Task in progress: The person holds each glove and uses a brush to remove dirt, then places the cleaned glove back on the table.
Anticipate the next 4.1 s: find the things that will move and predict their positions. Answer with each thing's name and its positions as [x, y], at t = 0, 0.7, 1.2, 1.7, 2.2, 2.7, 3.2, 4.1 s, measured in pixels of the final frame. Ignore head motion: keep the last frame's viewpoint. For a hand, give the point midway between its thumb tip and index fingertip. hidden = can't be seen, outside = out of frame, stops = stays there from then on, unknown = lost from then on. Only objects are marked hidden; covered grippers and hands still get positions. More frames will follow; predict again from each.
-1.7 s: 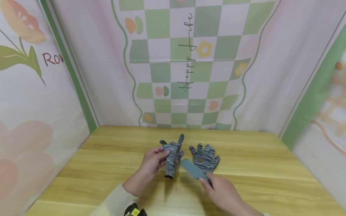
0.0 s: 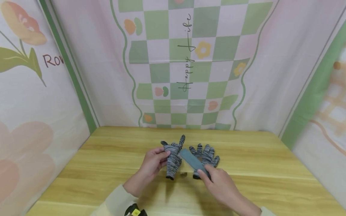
blue-grey cleaning brush: [195, 163] [194, 173] [196, 164] [190, 169] [191, 171] [197, 167] [188, 172] [193, 169]
right hand: [208, 176] [206, 183] [209, 176] [204, 181] [205, 180] [210, 178] [203, 182] [209, 180]

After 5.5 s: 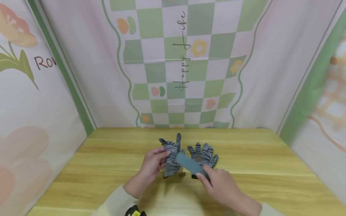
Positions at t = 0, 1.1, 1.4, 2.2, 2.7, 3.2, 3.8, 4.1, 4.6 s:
blue-grey cleaning brush: [192, 166] [190, 174] [190, 169] [186, 176] [189, 172] [188, 166] [190, 172] [194, 169] [187, 168]
right hand: [208, 178] [205, 181] [205, 180] [201, 185] [205, 180] [203, 177] [204, 180] [208, 179] [203, 179]

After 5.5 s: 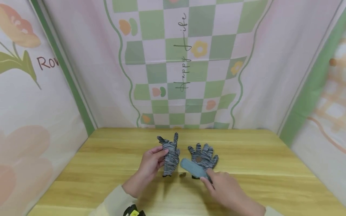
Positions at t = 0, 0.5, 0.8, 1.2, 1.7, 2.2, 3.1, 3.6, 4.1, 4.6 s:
blue-grey cleaning brush: [196, 170] [188, 167] [189, 169] [195, 175] [191, 165] [187, 170] [189, 168] [188, 171] [197, 167] [197, 155]
right hand: [210, 180] [203, 179] [204, 180] [209, 182] [206, 176] [202, 181] [204, 179] [203, 181] [211, 176] [207, 166]

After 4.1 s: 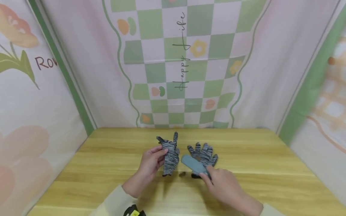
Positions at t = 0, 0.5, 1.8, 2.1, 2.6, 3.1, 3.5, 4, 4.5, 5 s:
grey striped knit glove: [171, 155] [174, 157] [181, 160] [182, 161] [186, 163] [189, 164] [190, 158] [188, 151] [185, 151] [182, 154]
blue-grey cleaning brush: [197, 167] [196, 154] [187, 150] [188, 150] [189, 150] [192, 149] [196, 143] [198, 136] [197, 140] [195, 145]
left hand: [175, 148] [179, 151] [180, 149] [179, 149] [180, 149] [179, 149] [176, 152] [181, 155] [185, 152] [182, 151]
right hand: [210, 176] [207, 165] [192, 161] [190, 164] [195, 163] [200, 159] [203, 156] [202, 150] [200, 153] [199, 158]

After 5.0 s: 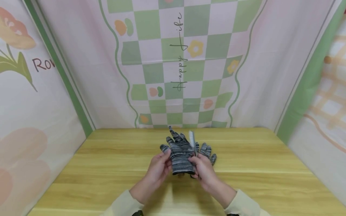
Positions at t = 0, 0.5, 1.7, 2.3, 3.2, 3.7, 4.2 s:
grey striped knit glove: [181, 154] [182, 154] [176, 157] [173, 156] [173, 154] [173, 153] [176, 157]
blue-grey cleaning brush: [193, 145] [195, 146] [202, 147] [187, 163] [189, 171] [193, 173] [197, 164]
right hand: [197, 158] [197, 158] [206, 158] [198, 175] [202, 179] [206, 182] [210, 176]

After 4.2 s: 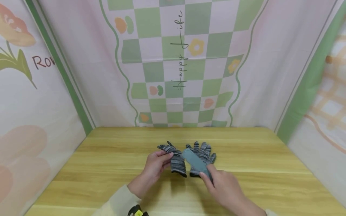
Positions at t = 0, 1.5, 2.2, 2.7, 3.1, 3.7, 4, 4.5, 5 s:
blue-grey cleaning brush: [197, 163] [200, 164] [186, 168] [188, 172] [196, 173] [187, 166] [187, 167] [189, 169] [197, 170]
right hand: [209, 175] [213, 174] [200, 180] [201, 181] [209, 179] [202, 178] [201, 178] [202, 179] [209, 179]

